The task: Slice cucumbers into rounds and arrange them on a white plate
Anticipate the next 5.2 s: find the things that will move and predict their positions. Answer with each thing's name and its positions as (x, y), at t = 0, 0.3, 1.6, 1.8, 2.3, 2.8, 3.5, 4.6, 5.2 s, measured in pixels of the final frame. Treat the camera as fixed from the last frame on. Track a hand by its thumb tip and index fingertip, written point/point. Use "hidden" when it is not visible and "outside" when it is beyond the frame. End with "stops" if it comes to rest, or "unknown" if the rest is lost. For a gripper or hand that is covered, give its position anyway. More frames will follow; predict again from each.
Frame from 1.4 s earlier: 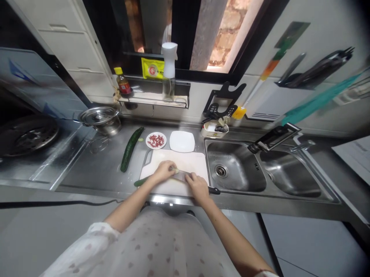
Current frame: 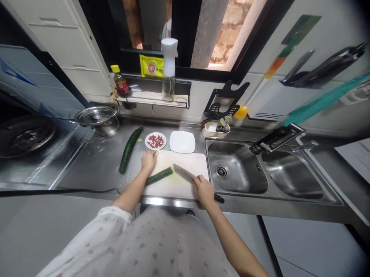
kitchen knife with black handle: (190, 177) (191, 177) (178, 174) (176, 173) (176, 174) (176, 174) (173, 168) (176, 176) (171, 167)
left hand: (155, 155)/(156, 153) (156, 156)/(157, 156) (168, 173)/(171, 170) stops
right hand: (197, 183)/(192, 177) (196, 183)/(192, 178) (182, 179)/(181, 179) (181, 179)/(179, 179) (180, 180)/(178, 179) (180, 179)/(178, 177) (177, 175)/(175, 173) (180, 181)/(178, 179) (176, 174)/(174, 172)

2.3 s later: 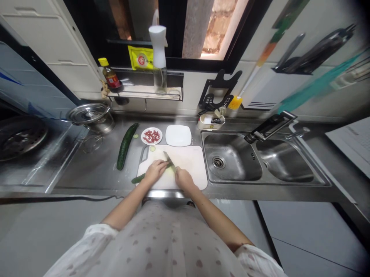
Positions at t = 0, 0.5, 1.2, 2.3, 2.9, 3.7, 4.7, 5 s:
kitchen knife with black handle: (173, 167) (173, 167) (170, 161) (173, 168) (168, 160) (169, 161) (171, 165) (171, 165)
right hand: (177, 172)/(176, 171) (177, 171)/(176, 170) (175, 168)/(173, 166) (178, 173)/(176, 171) (174, 167)/(171, 165) (173, 167)/(171, 166) (175, 173)/(173, 170) (176, 173)/(173, 170)

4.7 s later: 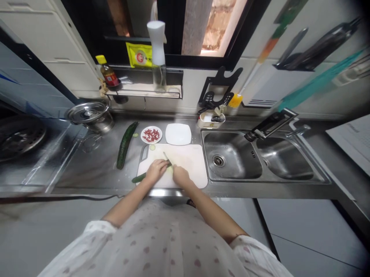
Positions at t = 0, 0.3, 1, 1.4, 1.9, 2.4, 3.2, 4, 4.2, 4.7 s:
kitchen knife with black handle: (171, 164) (171, 164) (171, 164) (170, 162) (170, 162) (171, 164) (170, 163) (170, 163) (170, 163) (176, 171)
right hand: (175, 171)/(173, 169) (176, 172)/(174, 169) (176, 170)/(173, 169) (174, 169)/(172, 167) (174, 169)/(171, 167) (176, 172)/(173, 169) (176, 170)/(173, 167) (176, 170)/(173, 169) (175, 169)/(172, 168) (182, 180)/(178, 177)

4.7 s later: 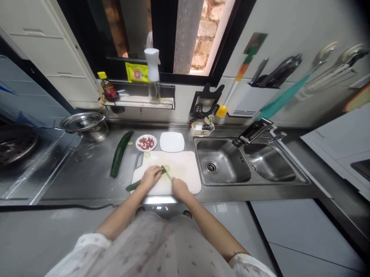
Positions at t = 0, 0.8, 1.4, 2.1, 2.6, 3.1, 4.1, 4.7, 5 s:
kitchen knife with black handle: (170, 177) (181, 177) (185, 174) (184, 174) (184, 174) (184, 174) (168, 169) stops
round cucumber slice: (167, 168) (167, 168) (167, 167) (153, 157) (151, 155) stops
left hand: (161, 172)/(164, 170) (161, 171)/(162, 166) (167, 167)/(167, 167) (152, 157)/(150, 157) (147, 154)/(148, 154) (150, 155)/(150, 155) (161, 171)/(163, 168) stops
right hand: (176, 185)/(173, 183) (185, 184)/(183, 183) (189, 181)/(187, 180) (188, 180)/(187, 179) (188, 180)/(187, 179) (188, 180)/(187, 179) (172, 174)/(171, 174) (172, 175)/(170, 174) (171, 175)/(168, 172)

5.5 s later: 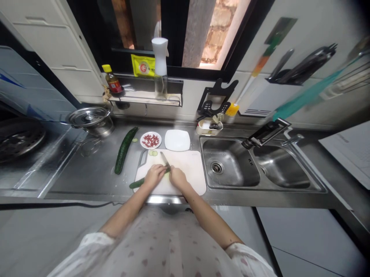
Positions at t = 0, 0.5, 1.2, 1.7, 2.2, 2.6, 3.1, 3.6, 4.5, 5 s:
kitchen knife with black handle: (168, 165) (173, 175) (168, 167) (173, 175) (169, 169) (169, 169) (170, 170) (170, 170) (170, 172) (168, 169)
right hand: (173, 172)/(170, 170) (178, 181)/(176, 180) (174, 174)/(171, 171) (178, 180)/(175, 179) (175, 176)/(172, 174) (175, 176)/(172, 174) (175, 177)/(172, 175) (174, 177)/(172, 175) (176, 179)/(172, 176) (173, 176)/(171, 174)

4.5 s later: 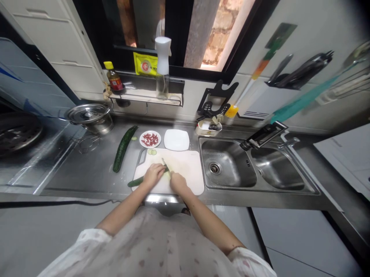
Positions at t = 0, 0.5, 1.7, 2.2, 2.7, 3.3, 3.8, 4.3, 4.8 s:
kitchen knife with black handle: (169, 171) (167, 168) (167, 168) (169, 172) (166, 167) (169, 172) (167, 168) (171, 175) (176, 181)
right hand: (174, 177)/(171, 175) (172, 175)/(169, 173) (171, 176)/(169, 173) (175, 180)/(171, 178) (171, 174)/(168, 172) (174, 179)/(171, 178) (171, 175)/(168, 173) (176, 184)/(173, 182) (180, 186)/(178, 186)

